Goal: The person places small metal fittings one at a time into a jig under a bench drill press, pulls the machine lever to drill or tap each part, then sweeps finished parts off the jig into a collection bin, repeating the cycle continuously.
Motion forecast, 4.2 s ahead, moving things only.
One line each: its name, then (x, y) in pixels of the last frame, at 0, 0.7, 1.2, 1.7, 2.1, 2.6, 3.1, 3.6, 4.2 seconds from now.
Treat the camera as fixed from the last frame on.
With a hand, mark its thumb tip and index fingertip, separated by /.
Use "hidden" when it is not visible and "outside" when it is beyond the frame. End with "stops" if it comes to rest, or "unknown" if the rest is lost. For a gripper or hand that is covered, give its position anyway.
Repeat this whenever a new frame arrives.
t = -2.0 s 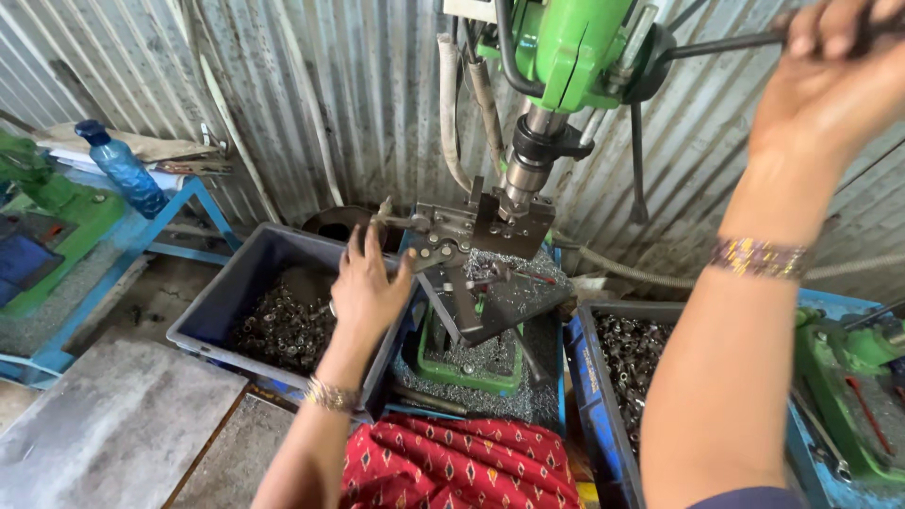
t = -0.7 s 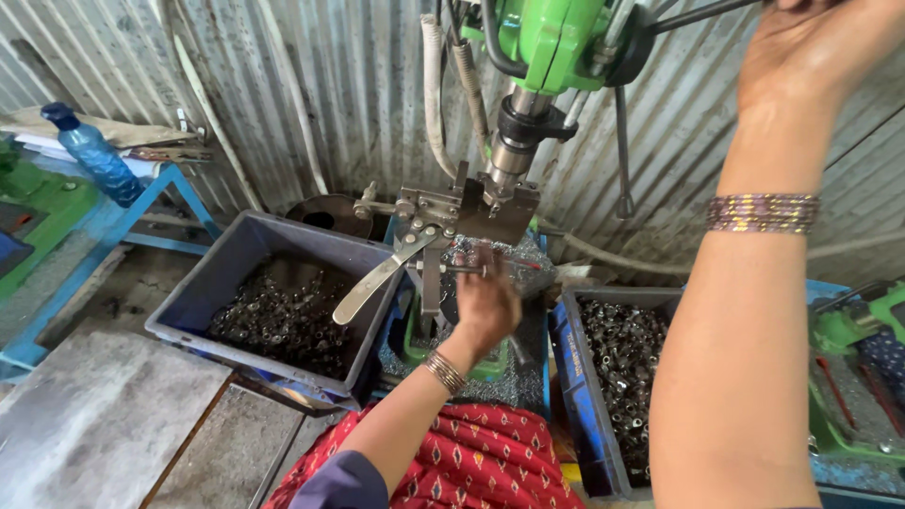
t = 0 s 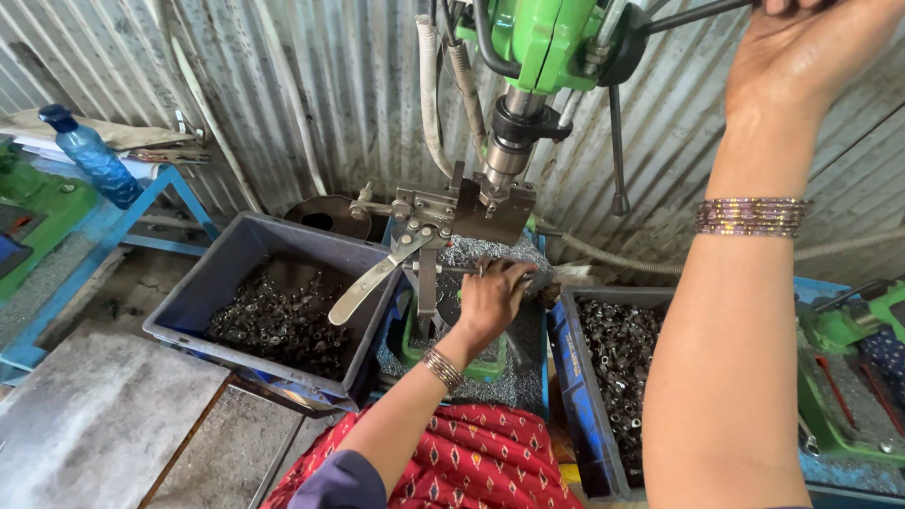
black spoked drill press feed lever: (693, 16) (695, 15) (695, 17) (697, 20) (690, 44) (687, 49) (688, 57) (684, 65) (669, 88)
steel toggle clamp handle: (365, 287) (365, 287) (365, 287) (365, 227) stops
small metal fitting: (495, 267) (486, 221) stops
left hand: (520, 281)/(526, 266) (479, 217)/(473, 218) (446, 265)/(440, 247) (418, 211)/(400, 165) (412, 209)/(401, 174) (410, 207)/(401, 175) (407, 207)/(397, 174) (405, 206)/(398, 174) (412, 211)/(398, 172)
right hand: outside/(832, 16) outside/(827, 17) outside/(836, 11) outside/(837, 20) (863, 41)/(802, 79) (818, 63)/(765, 101) (814, 77)/(763, 110) (810, 92)/(761, 119) (803, 129)/(757, 147)

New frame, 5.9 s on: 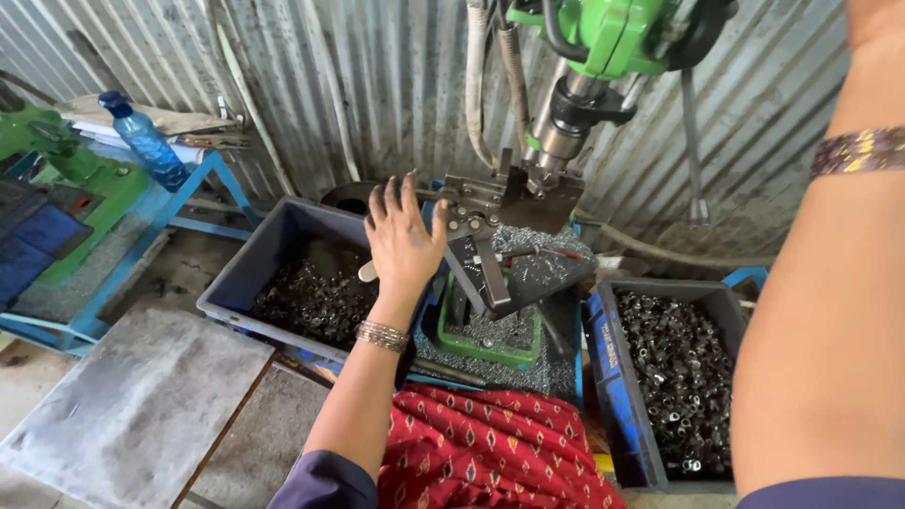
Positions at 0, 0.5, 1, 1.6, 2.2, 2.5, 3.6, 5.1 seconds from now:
black spoked drill press feed lever: hidden hidden (723, 16) (715, 17) (682, 135) stops
steel toggle clamp handle: (399, 249) (403, 250) (403, 252) (400, 258) (394, 256) (394, 255) (389, 249) (381, 253)
left hand: (442, 203)/(405, 172) (449, 209)/(412, 180) (450, 212)/(415, 188) (448, 213)/(414, 188) (443, 210)/(408, 186) (440, 209)/(407, 185) (433, 208)/(404, 184) (427, 209)/(398, 180)

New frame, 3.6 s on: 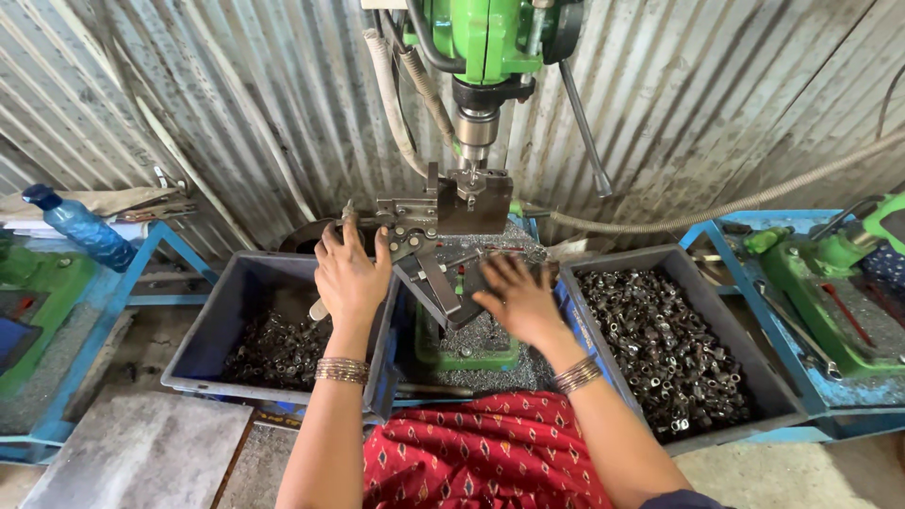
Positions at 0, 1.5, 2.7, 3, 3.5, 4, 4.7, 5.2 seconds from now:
steel toggle clamp handle: (348, 281) (340, 287) (328, 292) (330, 290) (339, 284) (346, 280) stops
left hand: (382, 233)/(350, 216) (377, 235)/(343, 214) (366, 238)/(331, 216) (367, 236)/(333, 214) (376, 233)/(341, 214) (382, 229)/(348, 213) stops
right hand: (479, 300)/(486, 264) (518, 286)/(533, 254) (596, 317)/(617, 308) (603, 343)/(616, 326) (610, 341)/(627, 316) (618, 346)/(628, 323) (610, 348)/(631, 326) (610, 349)/(632, 332)

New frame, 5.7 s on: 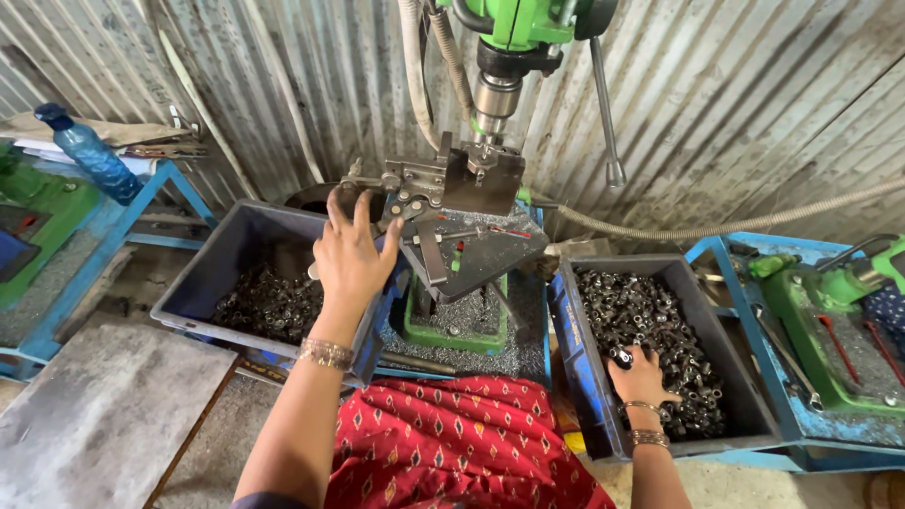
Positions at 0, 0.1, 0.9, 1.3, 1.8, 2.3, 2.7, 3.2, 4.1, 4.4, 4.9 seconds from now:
steel toggle clamp handle: (349, 246) (350, 253) (355, 263) (356, 260) (352, 262) (355, 261) (365, 258) (371, 260) (348, 265) (337, 266) (332, 263)
handful of small metal fittings: (625, 356) (625, 356) (630, 370) (635, 372) (631, 371) (655, 379) (685, 380) (532, 248) (488, 230) stops
left hand: (398, 222)/(363, 192) (409, 238)/(369, 203) (423, 270)/(371, 210) (426, 266)/(373, 208) (422, 264)/(371, 208) (422, 263)/(373, 211) (430, 265)/(381, 213) (436, 264)/(385, 215) (411, 269)/(365, 217) (401, 269)/(357, 219) (393, 268)/(351, 221)
right hand: (600, 355)/(622, 342) (599, 356)/(621, 341) (601, 372)/(625, 360) (606, 373)/(630, 361) (607, 371)/(633, 363) (629, 364)/(652, 375) (712, 343)/(700, 356) (528, 224)/(541, 225) (584, 264)/(593, 260) (656, 351)/(681, 350) (638, 378)/(663, 370)

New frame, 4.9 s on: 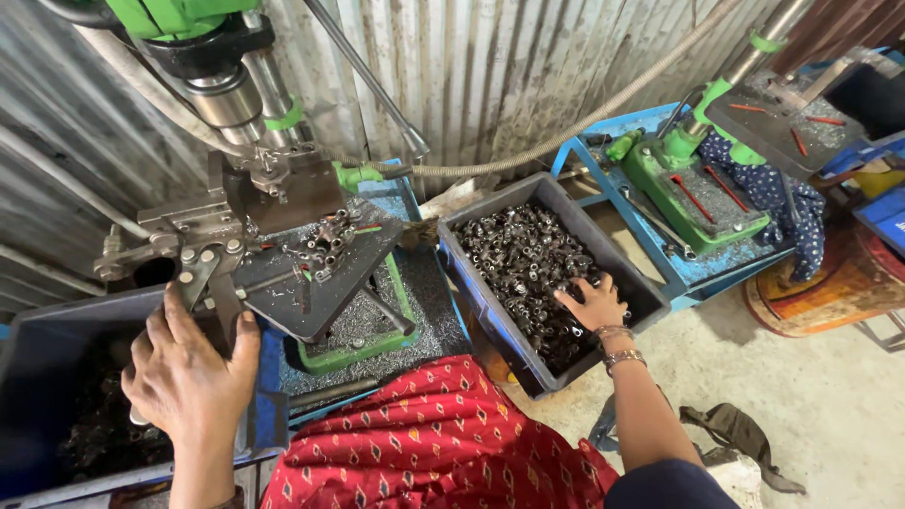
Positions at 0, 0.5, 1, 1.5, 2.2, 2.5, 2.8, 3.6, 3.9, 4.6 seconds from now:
steel toggle clamp handle: (165, 349) (171, 346) (175, 347) (176, 346) (177, 344) (180, 344) (183, 339) (195, 331) stops
left hand: (250, 318)/(167, 290) (255, 314)/(168, 280) (259, 313)/(176, 280) (261, 310)/(175, 278) (265, 309)/(180, 279) (268, 307)/(184, 277) (274, 304)/(190, 275) (286, 295)/(202, 268) stops
right hand: (551, 297)/(570, 278) (547, 285)/(572, 265) (543, 332)/(569, 295) (543, 327)/(567, 285) (548, 323)/(574, 296) (550, 315)/(578, 298) (549, 305)/(577, 290) (545, 287)/(579, 279) (551, 292)/(585, 282) (549, 299)/(582, 294)

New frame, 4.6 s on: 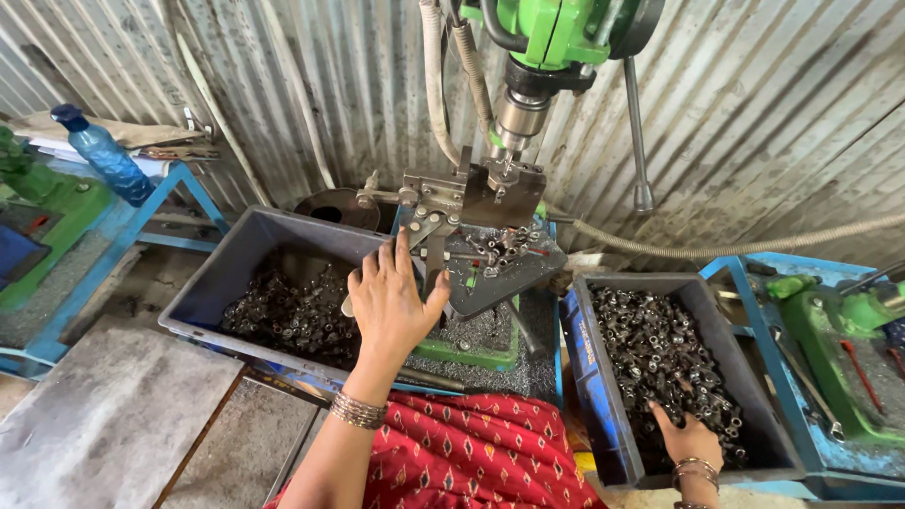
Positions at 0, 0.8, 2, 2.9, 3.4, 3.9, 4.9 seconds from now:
handful of small metal fittings: (683, 410) (694, 408) (505, 258) (477, 254) stops
left hand: (444, 276)/(396, 229) (441, 274)/(395, 226) (499, 291)/(442, 233) (465, 378)/(466, 361) (472, 381)/(475, 363) (497, 310)/(498, 289) (506, 295)/(474, 235)
right hand: (646, 399)/(681, 413) (666, 387)/(700, 399) (569, 242)/(536, 223) (656, 414)/(673, 411) (626, 408)/(640, 410) (625, 398)/(638, 401) (610, 418)/(642, 409)

